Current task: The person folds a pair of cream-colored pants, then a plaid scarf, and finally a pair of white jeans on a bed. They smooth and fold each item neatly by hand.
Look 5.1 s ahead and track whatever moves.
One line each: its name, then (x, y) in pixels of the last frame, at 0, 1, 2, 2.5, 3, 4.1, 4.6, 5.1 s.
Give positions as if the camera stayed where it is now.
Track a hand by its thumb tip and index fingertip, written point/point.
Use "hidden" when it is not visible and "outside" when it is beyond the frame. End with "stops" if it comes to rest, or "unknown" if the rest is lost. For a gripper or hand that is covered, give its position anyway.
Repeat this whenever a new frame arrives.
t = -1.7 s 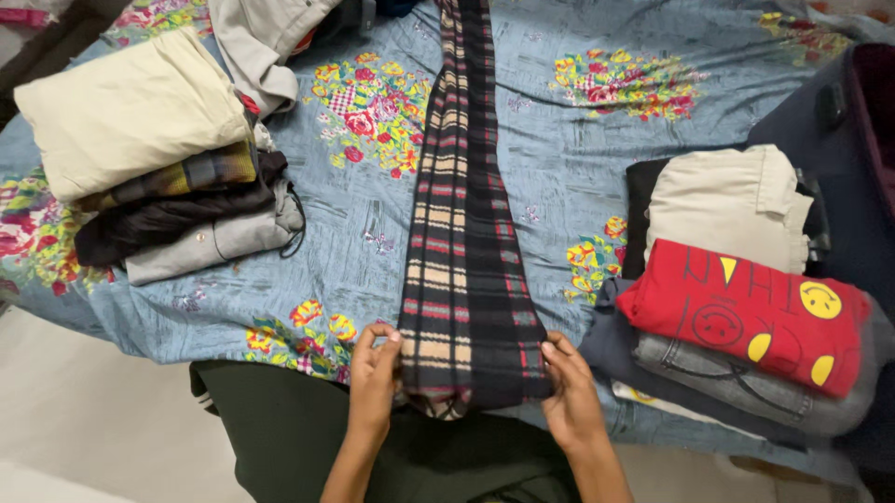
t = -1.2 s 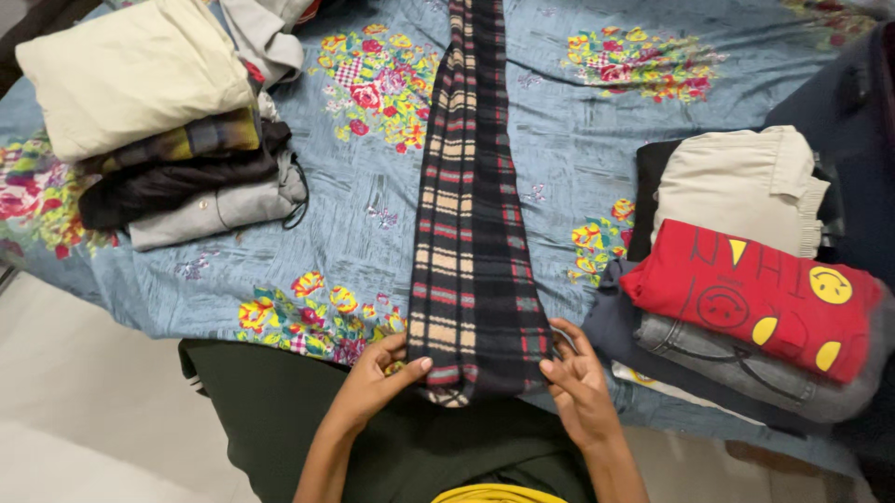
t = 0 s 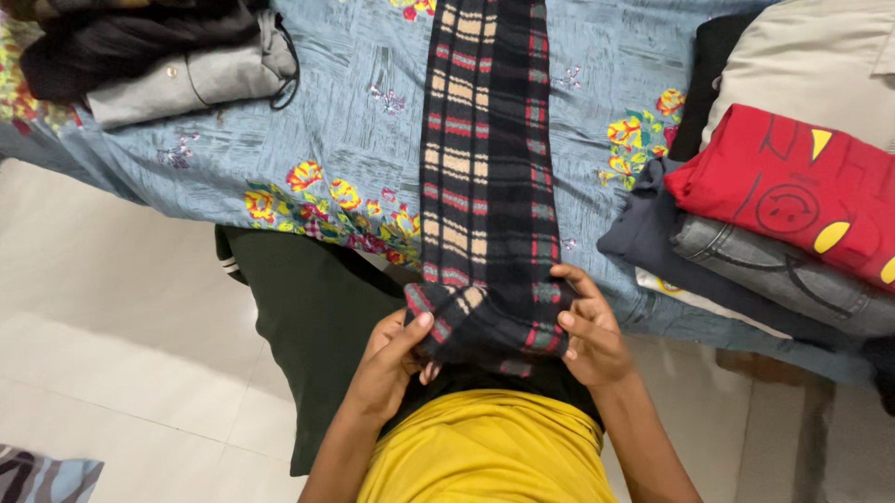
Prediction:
black plaid scarf: (489, 203) (488, 152) (484, 137) (486, 193) (484, 139) (478, 149) (484, 121) (486, 79)
left hand: (425, 319)/(438, 326) (400, 220)/(432, 219) (416, 219)/(413, 206) (418, 330)/(418, 303) (439, 145)/(438, 123) (408, 262)/(412, 256) (412, 219)/(409, 209) (424, 103)/(422, 89)
right hand: (561, 320)/(555, 269) (572, 254)/(573, 220) (569, 243)/(576, 234) (588, 326)/(592, 317) (558, 174)/(561, 167) (565, 273)/(564, 263) (569, 242)/(576, 235) (553, 107)/(559, 99)

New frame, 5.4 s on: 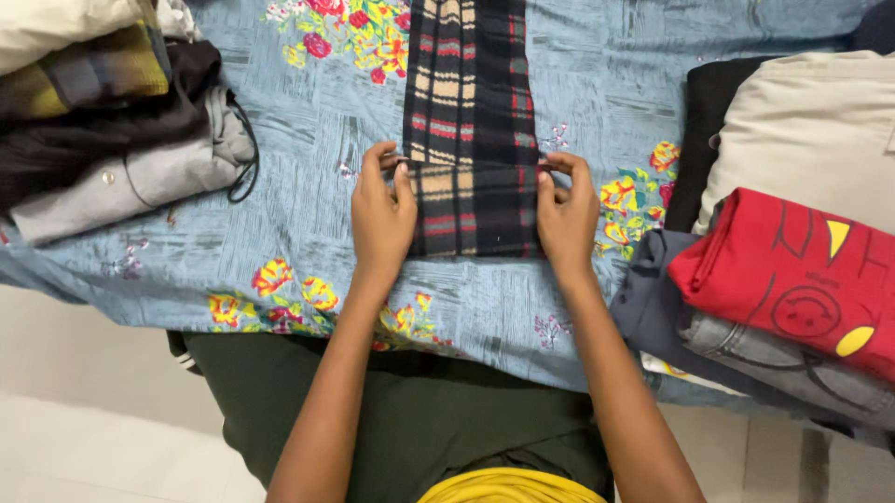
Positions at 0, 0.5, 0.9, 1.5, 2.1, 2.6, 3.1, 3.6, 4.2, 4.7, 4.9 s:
black plaid scarf: (471, 134) (465, 129) (467, 127) (476, 166) (476, 167) (482, 199) (486, 222) (479, 165) (475, 150) stops
left hand: (406, 169)/(393, 143) (463, 242)/(444, 180) (470, 265)/(459, 195) (467, 268)/(463, 212) (408, 257)/(425, 230) (413, 339)/(433, 309) (427, 371)/(431, 359) (422, 222)/(421, 215) (436, 233)/(414, 189) (452, 285)/(449, 224) (464, 285)/(456, 219)
right hand: (545, 175)/(553, 157) (493, 239)/(508, 185) (490, 252)/(497, 197) (497, 264)/(505, 212) (544, 251)/(538, 233) (573, 319)/(561, 302) (570, 369)/(567, 356) (556, 229)/(555, 223) (551, 237)/(562, 207) (513, 285)/(518, 229) (504, 286)/(515, 224)

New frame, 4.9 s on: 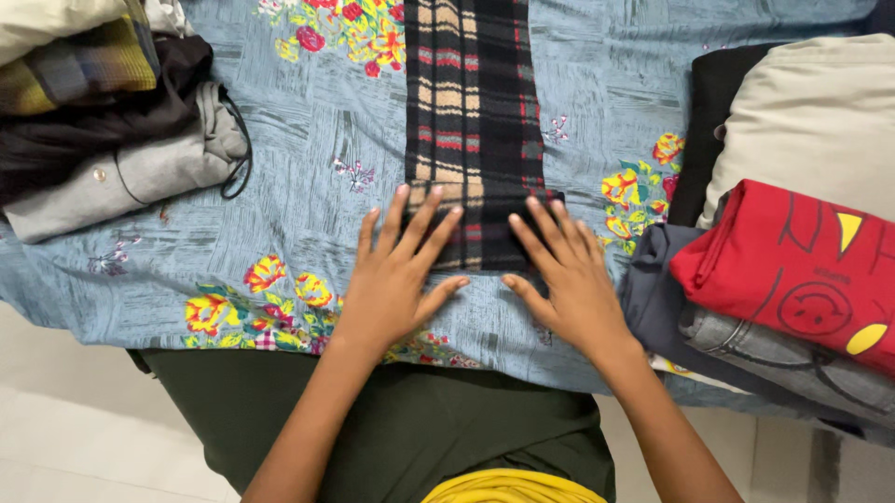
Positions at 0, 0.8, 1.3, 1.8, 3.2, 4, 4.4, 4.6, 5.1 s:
black plaid scarf: (473, 140) (476, 142) (470, 194) (468, 140) (467, 142) (459, 137) (461, 138) (459, 134) (466, 134)
left hand: (463, 280)/(455, 213) (431, 279)/(437, 256) (430, 368)/(425, 352) (419, 189)/(411, 196) (401, 190)/(376, 154) (457, 278)/(446, 203) (413, 270)/(424, 221) (401, 263)/(422, 223) (401, 267)/(417, 235)
right hand: (505, 281)/(515, 218) (540, 281)/(535, 257) (543, 365)/(546, 348) (528, 200)/(535, 193) (539, 194)/(543, 173) (489, 277)/(503, 208) (507, 268)/(507, 230) (524, 263)/(514, 229) (547, 270)/(545, 245)

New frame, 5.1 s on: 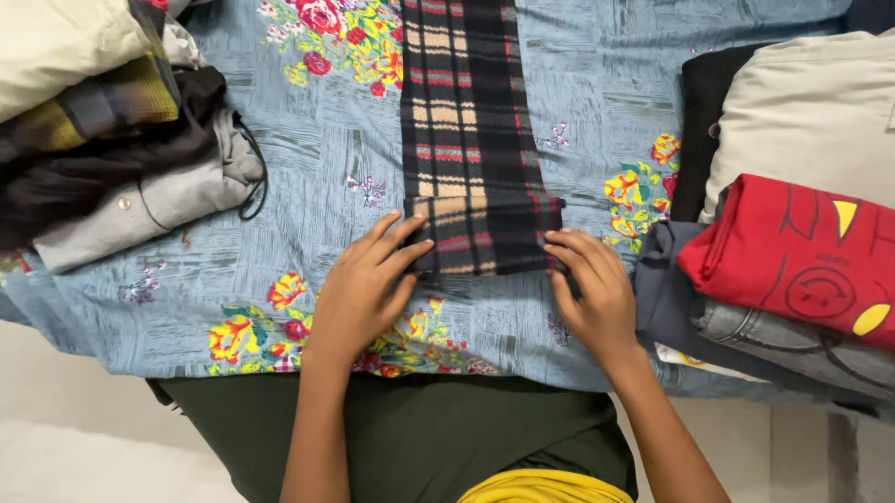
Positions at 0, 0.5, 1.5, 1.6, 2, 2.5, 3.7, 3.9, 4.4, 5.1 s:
black plaid scarf: (468, 145) (470, 186) (465, 133) (465, 132) (464, 125) (453, 127) (471, 193) (468, 194) (463, 163) (454, 148)
left hand: (412, 277)/(426, 246) (421, 352)/(428, 328) (404, 187)/(392, 176) (403, 193)/(387, 172) (478, 254)/(458, 191) (432, 267)/(434, 209) (427, 302)/(430, 285) (426, 317)/(436, 302) (415, 225)/(409, 201) (465, 257)/(448, 197)
right hand: (554, 273)/(551, 248) (564, 342)/(568, 322) (550, 178)/(548, 166) (560, 178)/(556, 164) (490, 226)/(490, 184) (495, 231)/(491, 202) (571, 294)/(573, 287) (572, 306)/(574, 303) (549, 205)/(548, 202) (484, 236)/(487, 192)

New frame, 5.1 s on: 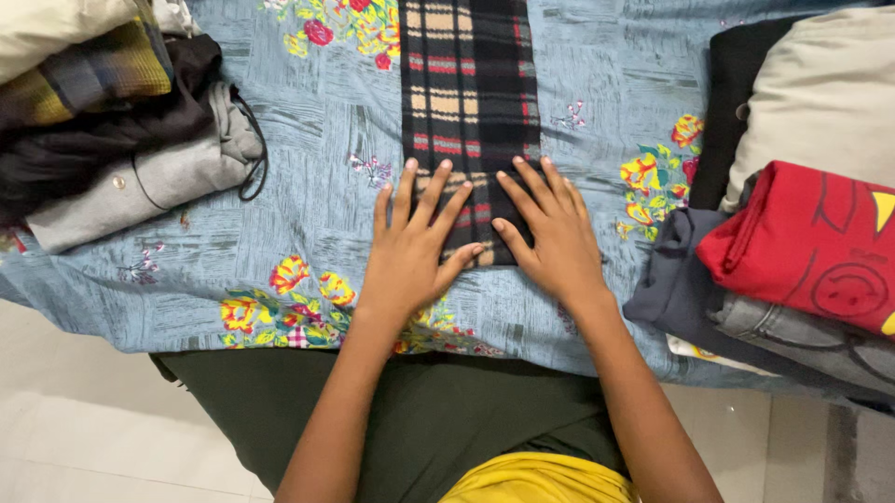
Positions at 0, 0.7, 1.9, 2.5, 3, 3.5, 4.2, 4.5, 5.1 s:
black plaid scarf: (470, 129) (478, 134) (493, 172) (482, 125) (484, 126) (481, 113) (476, 115) (477, 122) (483, 145)
left hand: (479, 245)/(463, 182) (436, 281)/(433, 195) (424, 320)/(440, 293) (410, 173)/(411, 167) (433, 186)/(403, 145) (487, 236)/(474, 170) (418, 242)/(433, 200) (411, 257)/(425, 232) (416, 284)/(428, 259)
right hand: (499, 223)/(504, 176) (532, 277)/(547, 209) (585, 323)/(593, 312) (565, 150)/(566, 141) (564, 161)/(577, 131) (495, 208)/(496, 162) (536, 243)/(544, 194) (556, 255)/(562, 232) (579, 284)/(580, 277)

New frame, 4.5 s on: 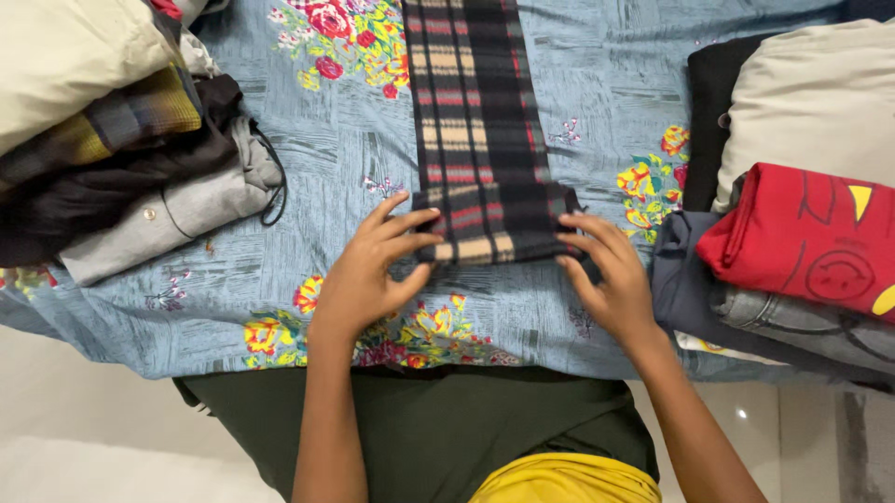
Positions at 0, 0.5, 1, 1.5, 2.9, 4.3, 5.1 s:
black plaid scarf: (480, 140) (487, 161) (481, 136) (465, 133) (491, 188) (470, 126) (483, 122)
left hand: (423, 270)/(436, 245) (431, 294)/(441, 271) (428, 187)/(416, 174) (425, 195)/(405, 157) (446, 282)/(444, 261) (485, 214)/(472, 160) (434, 235)/(436, 204)
right hand: (561, 260)/(565, 239) (586, 286)/(586, 280) (558, 154)/(558, 167) (546, 156)/(552, 132) (587, 279)/(590, 261) (502, 191)/(506, 156) (544, 229)/(547, 201)

